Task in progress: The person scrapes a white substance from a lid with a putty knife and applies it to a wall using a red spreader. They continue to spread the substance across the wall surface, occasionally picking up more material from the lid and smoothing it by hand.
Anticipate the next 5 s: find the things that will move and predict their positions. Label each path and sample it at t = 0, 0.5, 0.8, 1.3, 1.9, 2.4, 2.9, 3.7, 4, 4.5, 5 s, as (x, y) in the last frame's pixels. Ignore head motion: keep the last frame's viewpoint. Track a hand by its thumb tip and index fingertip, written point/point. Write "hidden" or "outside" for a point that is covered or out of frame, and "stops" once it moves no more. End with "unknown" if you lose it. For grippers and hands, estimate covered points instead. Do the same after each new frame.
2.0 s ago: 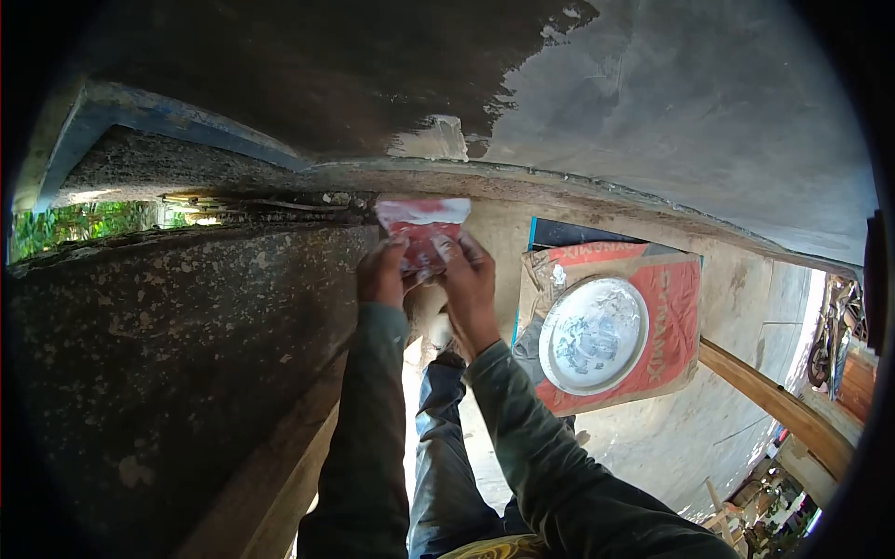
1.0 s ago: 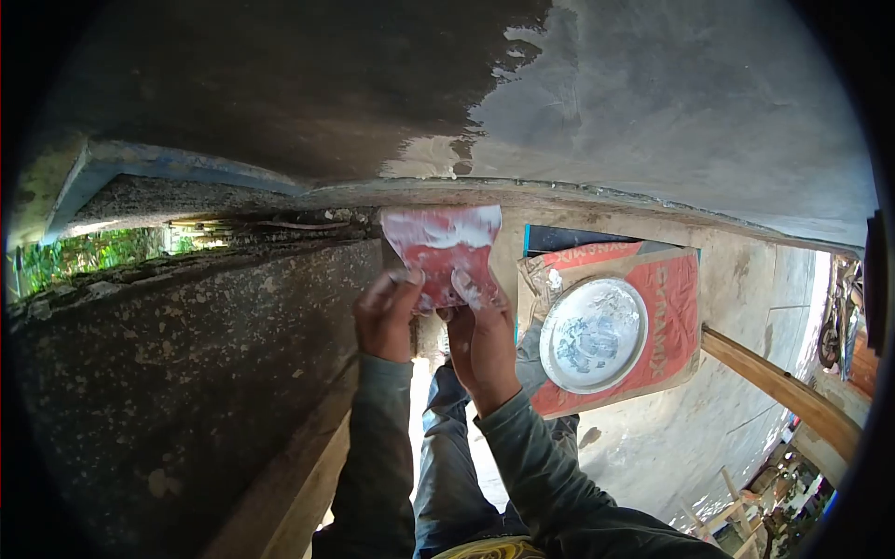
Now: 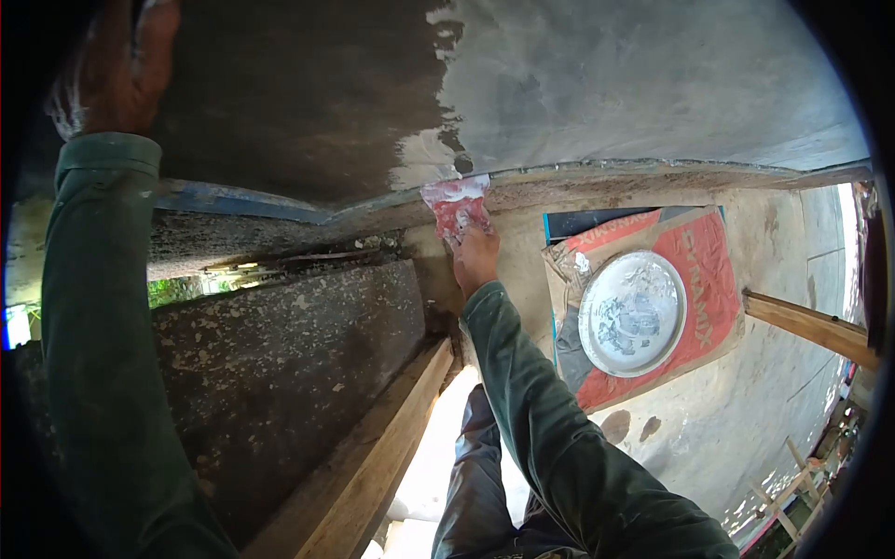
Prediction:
red plastic spreader: (459, 207) (453, 203) (435, 191) (407, 237) (361, 230) (364, 220) (339, 230) (338, 203) (395, 227) (402, 214) (337, 197)
right hand: (464, 211)/(464, 200) (459, 210)/(462, 198) (440, 197)/(447, 182) (415, 257)/(417, 238) (365, 236)/(364, 228) (365, 221)/(368, 214) (344, 248)/(345, 236) (331, 216)/(337, 200) (398, 236)/(401, 225) (402, 218)/(405, 205) (338, 231)/(348, 204)

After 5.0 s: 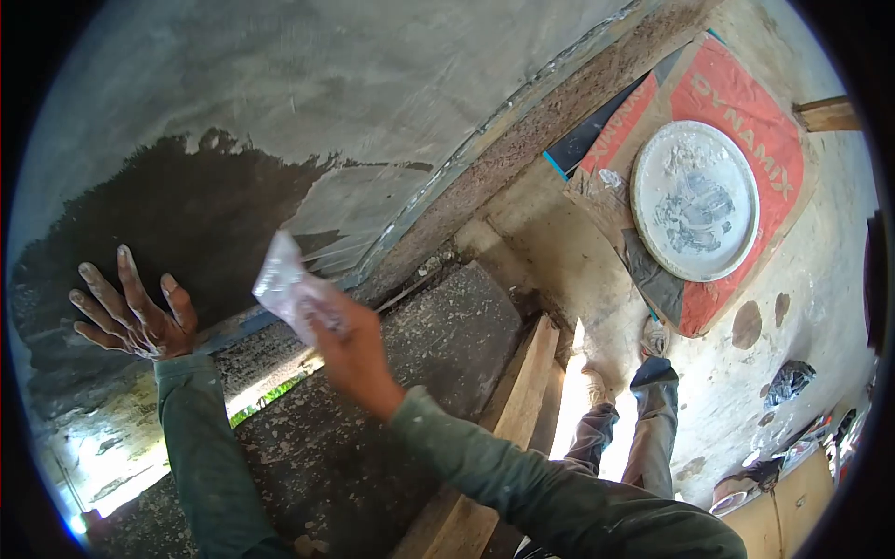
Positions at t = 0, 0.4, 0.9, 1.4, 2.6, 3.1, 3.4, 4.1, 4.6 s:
red plastic spreader: (291, 286) (442, 207) (427, 200) (427, 211) (389, 258) (381, 260) (326, 279) (382, 275) (382, 264)
right hand: (309, 311)/(304, 286) (447, 216)/(445, 201) (427, 203)/(431, 187) (429, 216)/(433, 199) (391, 266)/(394, 254) (380, 265)/(383, 254) (322, 289)/(325, 271) (383, 278)/(388, 269) (381, 273)/(385, 264)

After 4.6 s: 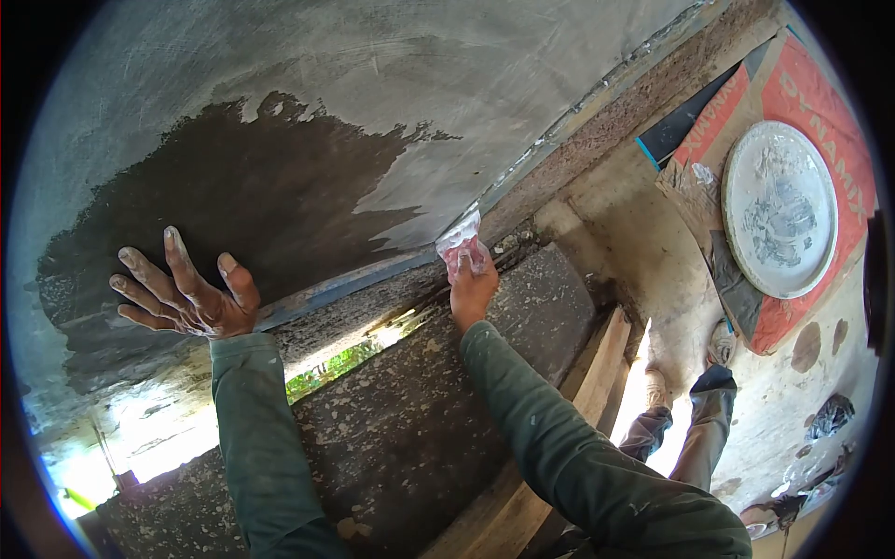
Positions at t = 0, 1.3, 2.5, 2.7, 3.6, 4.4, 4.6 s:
red plastic spreader: (463, 243) (410, 175) (400, 271) (565, 145) (456, 223) (437, 183) (330, 238)
right hand: (462, 252)/(466, 242) (386, 187)/(412, 163) (417, 282)/(410, 249) (566, 170)/(565, 144) (449, 227)/(453, 206) (439, 199)/(444, 161) (332, 272)/(326, 221)

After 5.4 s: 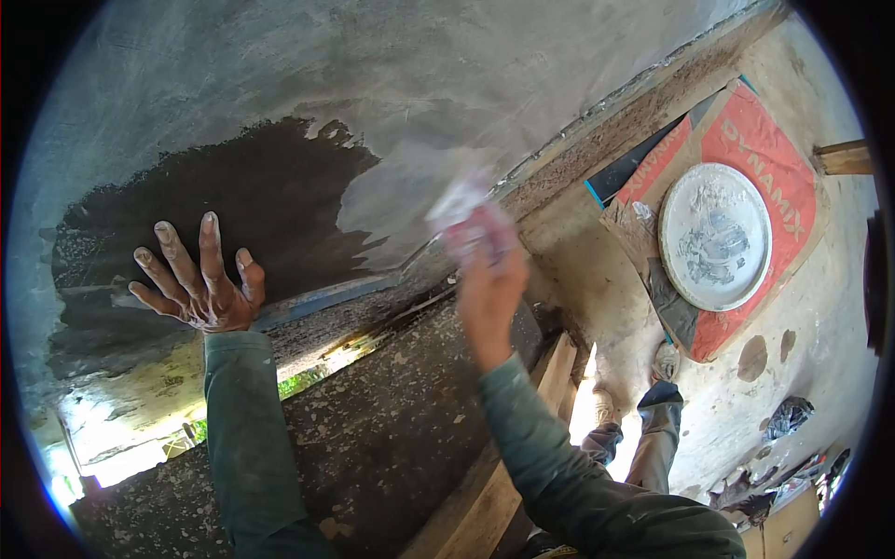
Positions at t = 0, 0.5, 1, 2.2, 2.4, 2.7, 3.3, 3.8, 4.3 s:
red plastic spreader: (470, 222) (399, 253) (353, 240) (737, 218) (737, 215) (736, 222) (730, 213) (728, 228) (527, 336)
left hand: (242, 248)/(207, 210) (244, 251)/(210, 209) (240, 251)/(208, 210) (598, 405)/(591, 382) (589, 424)/(581, 405) (597, 393)/(591, 372) (601, 376)/(596, 357) (721, 340)/(694, 317) (568, 347)/(554, 331)
right hand: (478, 233)/(479, 207) (420, 267)/(418, 253) (377, 271)/(375, 238) (741, 239)/(730, 226) (745, 232)/(733, 219) (742, 238)/(731, 230) (735, 232)/(722, 219) (756, 231)/(742, 219) (580, 330)/(561, 333)

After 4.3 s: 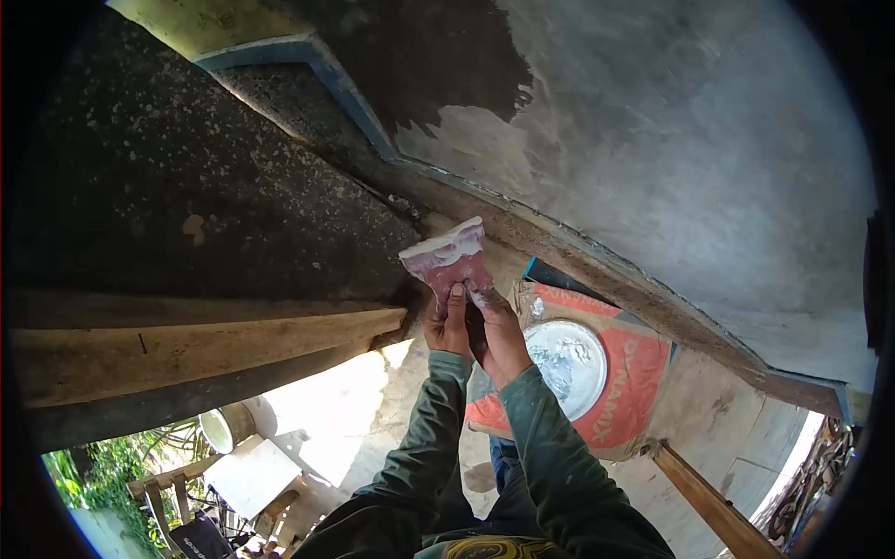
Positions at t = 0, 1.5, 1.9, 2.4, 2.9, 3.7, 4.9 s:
red plastic spreader: (450, 261) (389, 141) (406, 137) (426, 190) (412, 170) (403, 159) (324, 85)
left hand: (460, 289)/(460, 277) (394, 152)/(387, 140) (420, 145)/(407, 135) (423, 200)/(418, 194) (400, 165)/(405, 165) (389, 152)/(388, 150) (307, 87)/(308, 75)
right hand: (477, 287)/(465, 280) (509, 369)/(511, 369) (526, 391)/(526, 388) (535, 393)/(532, 389) (530, 394)/(525, 389) (532, 389)/(528, 384) (553, 396)/(551, 391)

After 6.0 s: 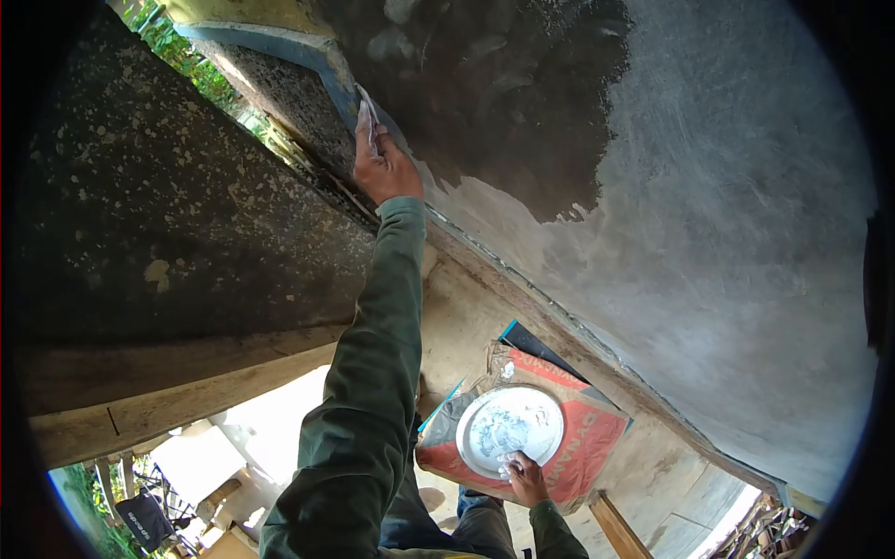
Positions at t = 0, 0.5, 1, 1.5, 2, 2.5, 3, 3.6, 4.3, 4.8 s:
red plastic spreader: (369, 120) (473, 226) (406, 189) (387, 166) (373, 135) (401, 119) (361, 166) (317, 93) (335, 69) (324, 79)
left hand: (379, 125)/(367, 110) (489, 237)/(476, 199) (388, 177)/(389, 172) (374, 156)/(372, 149) (355, 122)/(351, 114) (375, 117)/(376, 93) (361, 173)/(359, 153) (317, 104)/(312, 79) (376, 83)/(354, 54) (331, 100)/(321, 74)
right hand: (509, 465)/(508, 459) (505, 466)/(504, 462) (499, 468)/(497, 463) (515, 469)/(514, 463) (534, 478)/(530, 471) (515, 449)/(514, 439) (525, 155)/(476, 93) (521, 169)/(486, 107) (515, 205)/(494, 132) (545, 436)/(536, 393)

